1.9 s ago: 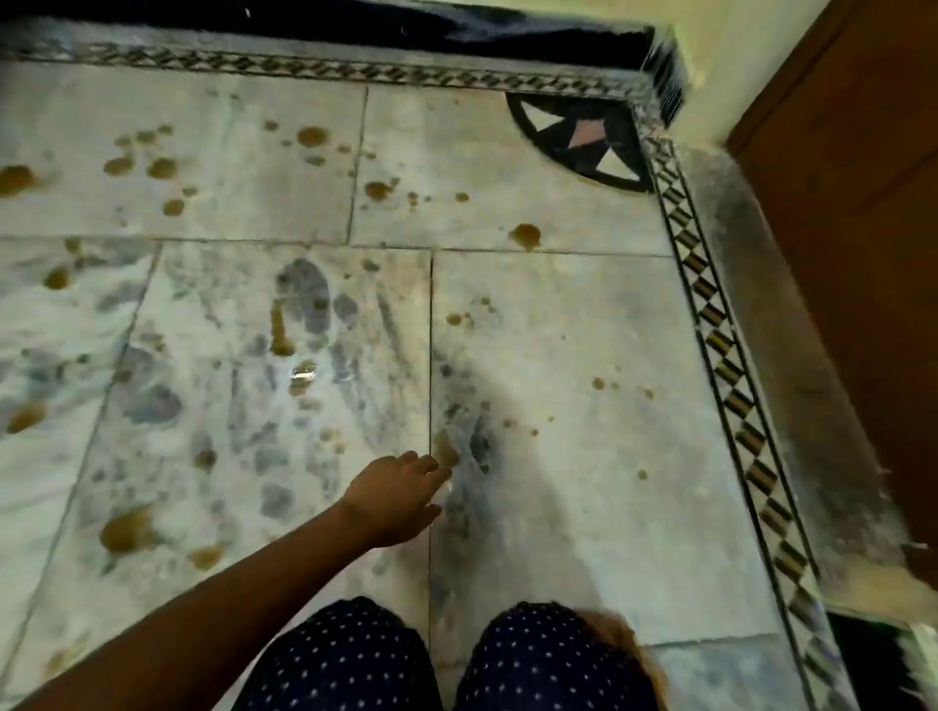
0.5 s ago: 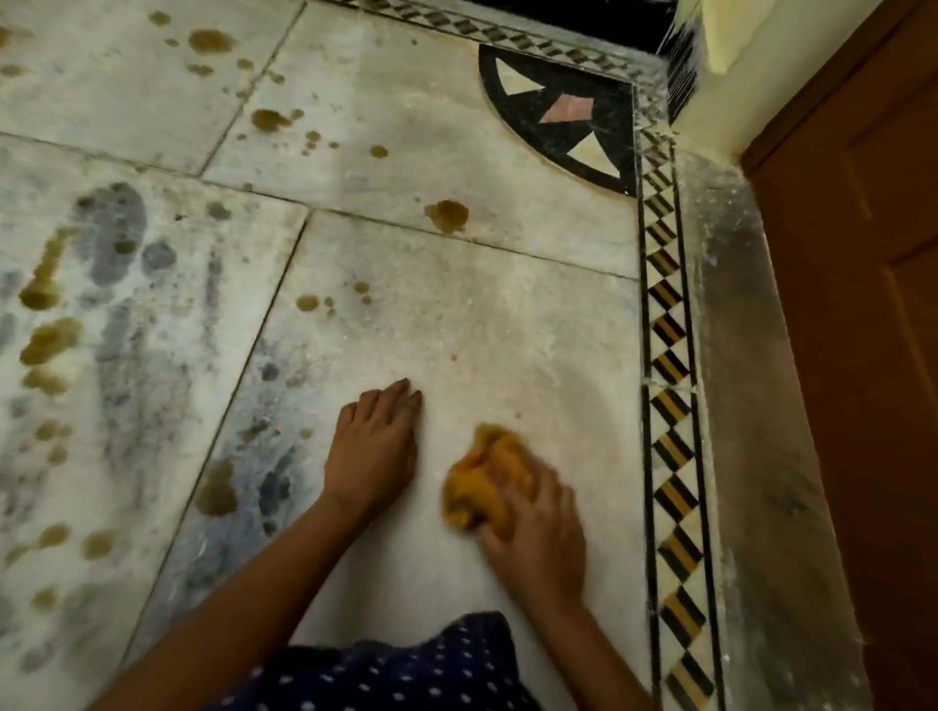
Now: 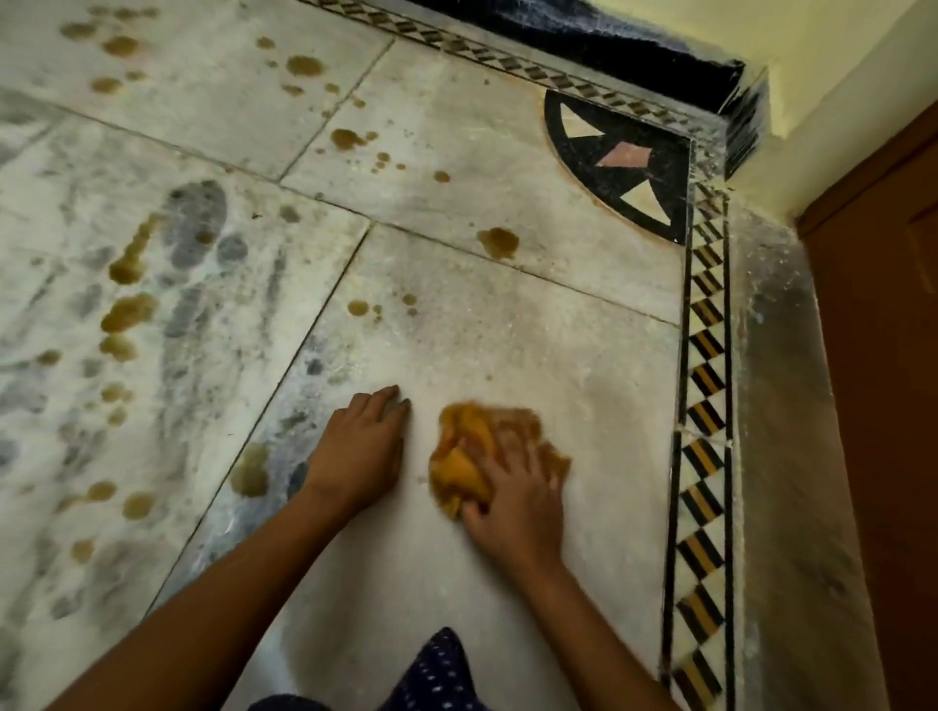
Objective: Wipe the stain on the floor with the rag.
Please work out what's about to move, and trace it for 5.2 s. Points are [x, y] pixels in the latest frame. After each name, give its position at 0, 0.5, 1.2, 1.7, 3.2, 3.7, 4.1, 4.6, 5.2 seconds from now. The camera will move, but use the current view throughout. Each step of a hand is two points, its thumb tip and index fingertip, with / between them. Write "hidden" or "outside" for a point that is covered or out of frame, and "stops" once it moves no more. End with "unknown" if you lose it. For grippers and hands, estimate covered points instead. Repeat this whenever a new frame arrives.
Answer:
orange-yellow rag: [484, 456] [467, 454] [536, 349] [504, 406] [228, 486] [61, 585] [42, 444] [111, 413] [216, 410]
left hand: [392, 444]/[395, 410] [392, 415]/[392, 384] [392, 385]/[388, 349] [295, 300]/[300, 269] [104, 455]/[124, 434] outside/[1, 469] outside outside/[27, 463] [142, 412]/[165, 396]
right hand: [463, 503]/[465, 443] [453, 506]/[448, 435] [513, 371]/[548, 320] [498, 440]/[511, 377] [237, 546]/[242, 463] [93, 644]/[53, 556] [34, 491]/[69, 425] [109, 459]/[139, 394] [217, 478]/[211, 402]

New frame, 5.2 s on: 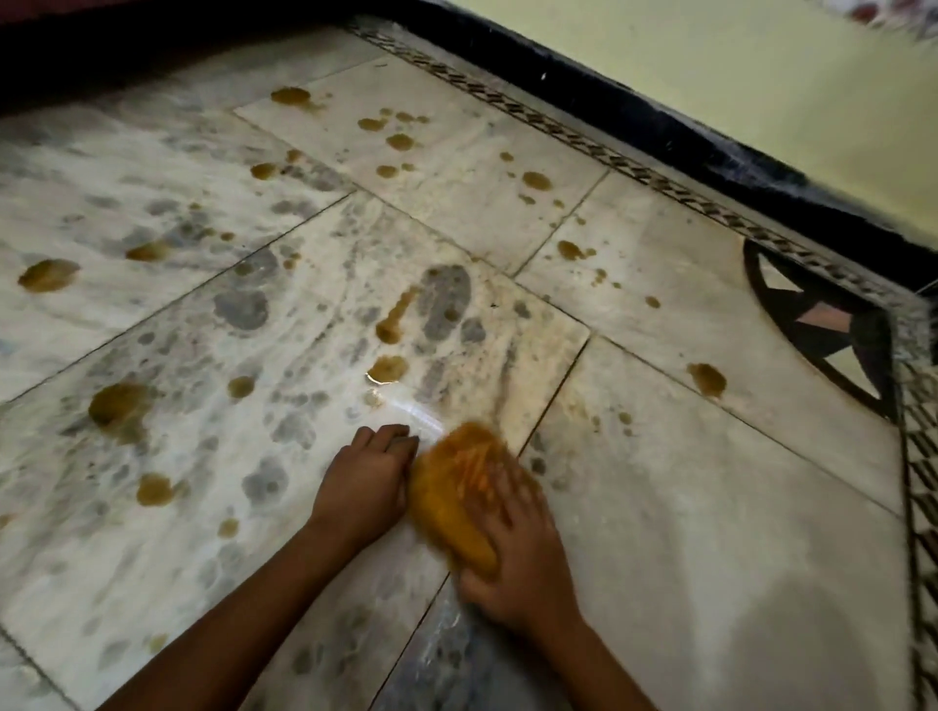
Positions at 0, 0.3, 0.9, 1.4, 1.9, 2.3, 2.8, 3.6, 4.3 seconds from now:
orange-yellow rag: [463, 491] [629, 452] [714, 426] [618, 473] [479, 463] [570, 338] [614, 392] [565, 317] [621, 349]
left hand: [398, 474]/[404, 458] [428, 488]/[441, 450] [448, 433]/[451, 407] [414, 451]/[436, 408] [400, 433]/[392, 416] [383, 429]/[373, 413] [370, 441]/[359, 413] [377, 445]/[359, 416] [379, 447]/[360, 417]
right hand: [455, 563]/[459, 481] [614, 489]/[644, 444] [679, 432]/[723, 420] [629, 515]/[625, 459] [496, 510]/[482, 450] [541, 359]/[564, 330] [608, 422]/[626, 387] [538, 334]/[564, 319] [583, 367]/[611, 356]

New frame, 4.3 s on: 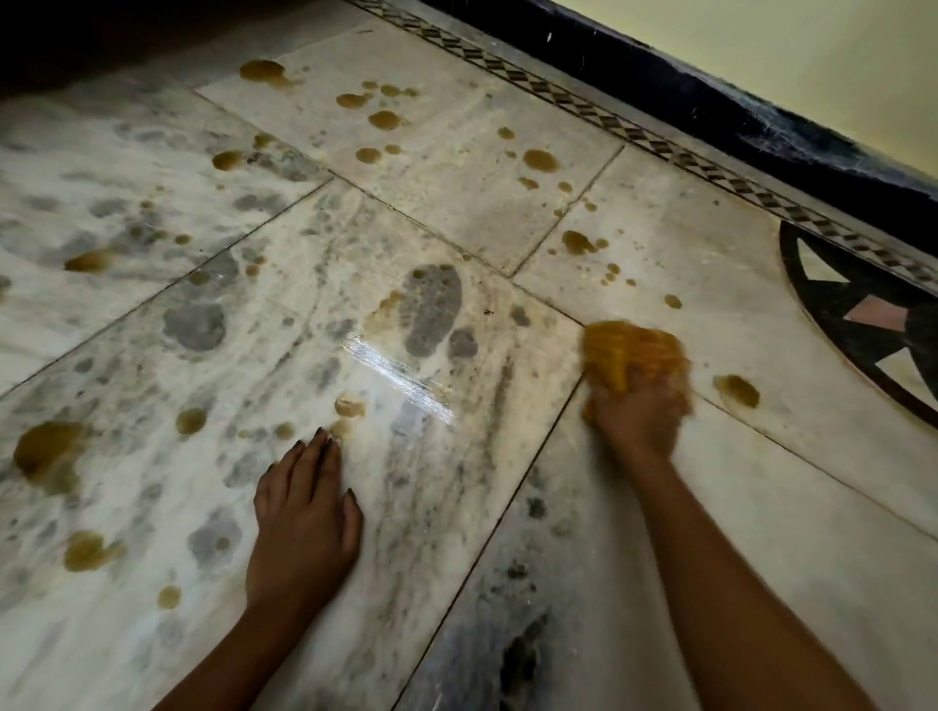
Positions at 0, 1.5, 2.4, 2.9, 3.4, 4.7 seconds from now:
orange-yellow rag: [635, 362] [261, 448] [193, 652] outside outside [157, 612]
left hand: [347, 492]/[330, 452] [156, 575]/[165, 526] outside outside outside outside
right hand: [590, 384]/[623, 368] [258, 517]/[270, 439] [240, 700]/[183, 625] outside outside outside/[167, 615]

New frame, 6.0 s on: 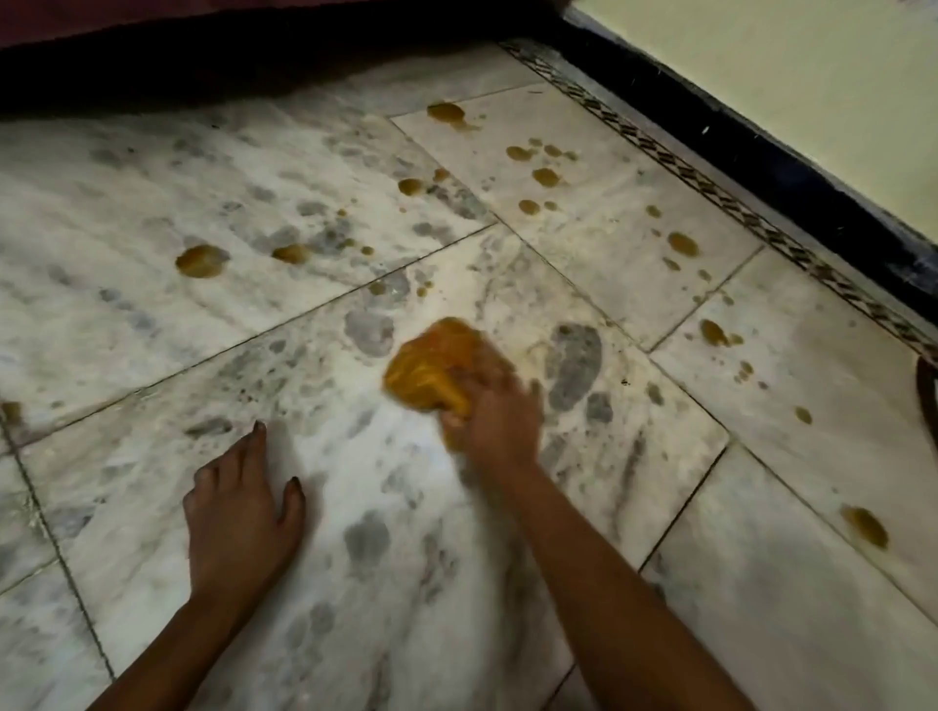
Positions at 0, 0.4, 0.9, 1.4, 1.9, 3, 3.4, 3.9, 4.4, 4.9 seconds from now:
orange-yellow rag: [441, 368] [678, 398] [320, 372] [654, 369] [366, 398] [643, 419] [466, 451] [656, 376] [517, 508] [315, 383]
left hand: [297, 479]/[258, 433] [335, 466]/[309, 422] [316, 458]/[250, 416] [319, 452]/[277, 417] [305, 459]/[273, 424] [311, 480]/[294, 445] [338, 505]/[324, 465] [342, 483]/[324, 448] [269, 498]/[261, 460] [174, 530]/[160, 493]
right hand: [441, 408]/[451, 372] [649, 420]/[678, 416] [328, 419]/[327, 364] [638, 397]/[669, 382] [362, 451]/[373, 400] [632, 453]/[653, 423] [454, 512]/[470, 451] [628, 393]/[655, 379] [519, 579]/[519, 506] [313, 433]/[323, 384]

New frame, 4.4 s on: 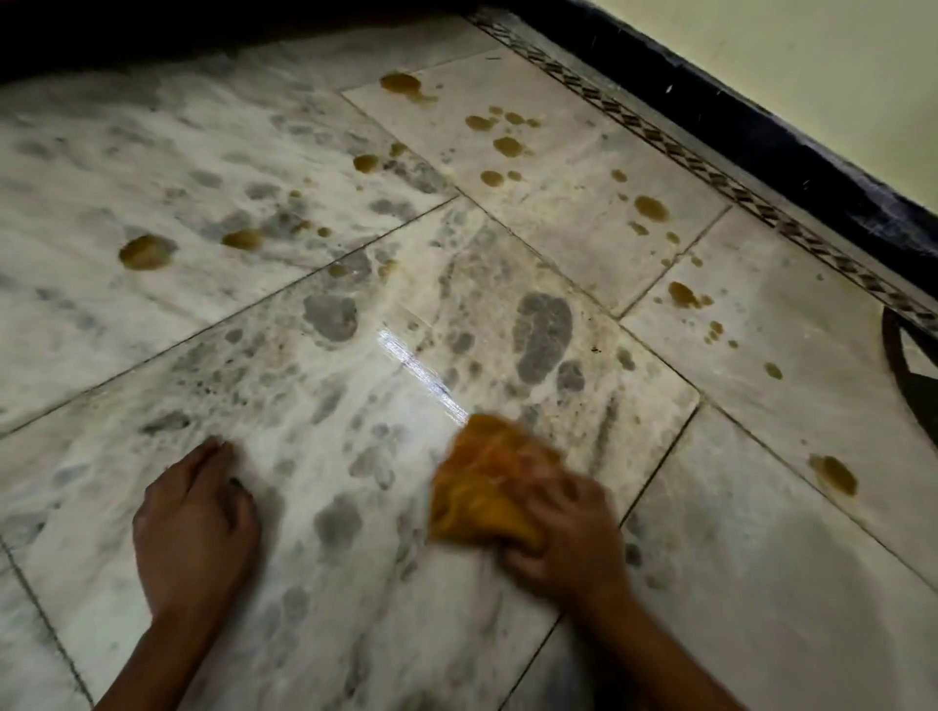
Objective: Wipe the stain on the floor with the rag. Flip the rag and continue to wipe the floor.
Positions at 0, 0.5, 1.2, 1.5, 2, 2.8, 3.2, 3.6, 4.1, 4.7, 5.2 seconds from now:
orange-yellow rag: [492, 482] [278, 369] [301, 345] [78, 584] [214, 392] [208, 672] [64, 613] [25, 489] outside [55, 298] [347, 203]
left hand: [234, 488]/[226, 451] [135, 527]/[121, 491] outside outside outside [122, 587]/[105, 617] outside [49, 543]/outside outside [16, 228]/outside [202, 228]/[227, 214]
right hand: [497, 551]/[495, 480] [279, 420]/[287, 370] [285, 386]/[311, 362] [101, 675]/[78, 589] [209, 447]/[239, 409] [176, 593]/[133, 529] [145, 541]/[128, 526] outside [69, 405]/outside [186, 257]/[137, 196] [339, 214]/[325, 209]

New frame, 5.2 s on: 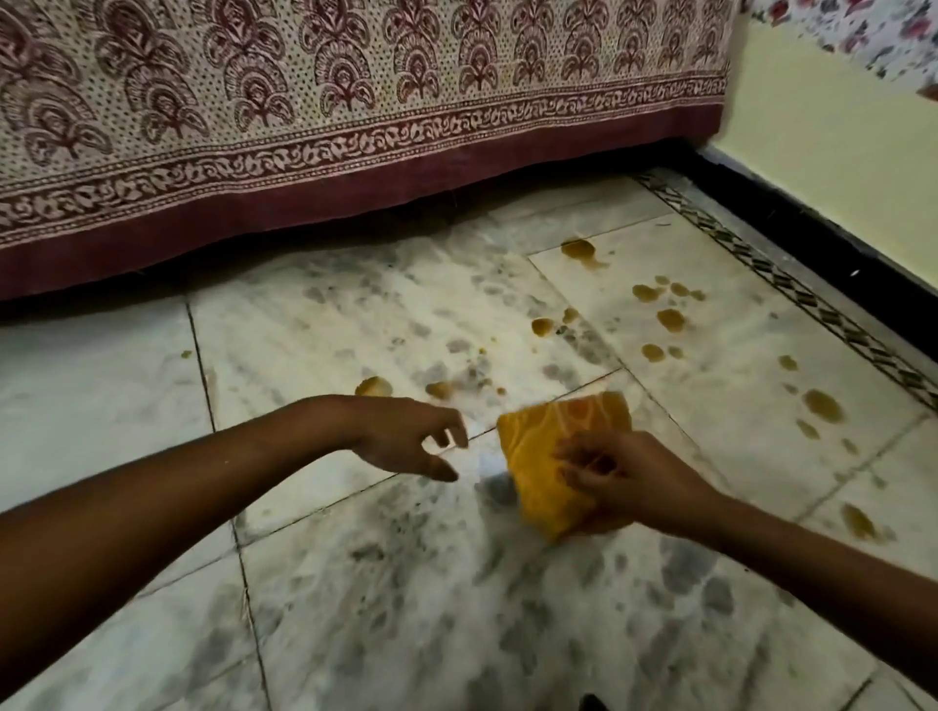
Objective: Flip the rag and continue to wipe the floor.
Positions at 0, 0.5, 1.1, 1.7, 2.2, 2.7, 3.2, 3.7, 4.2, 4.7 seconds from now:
orange-yellow rag: [564, 460] [544, 482] [535, 412] [496, 450] [611, 393] [687, 394] [517, 418] [519, 441] [245, 632] [233, 527]
left hand: [462, 471]/[468, 440] [457, 465]/[455, 437] [443, 456]/[437, 437] [445, 449]/[443, 430] [451, 448]/[442, 427] [432, 444]/[421, 425] [429, 445]/[422, 425] [420, 445]/[418, 421] [140, 537]/[142, 515] [137, 530]/[140, 512]
right hand: [558, 471]/[545, 457] [482, 495]/[504, 425] [516, 441]/[536, 389] [500, 493]/[487, 456] [593, 414]/[633, 386] [663, 410]/[694, 403] [526, 454]/[517, 416] [531, 469]/[513, 438] [291, 661]/[256, 647] [243, 568]/[222, 538]

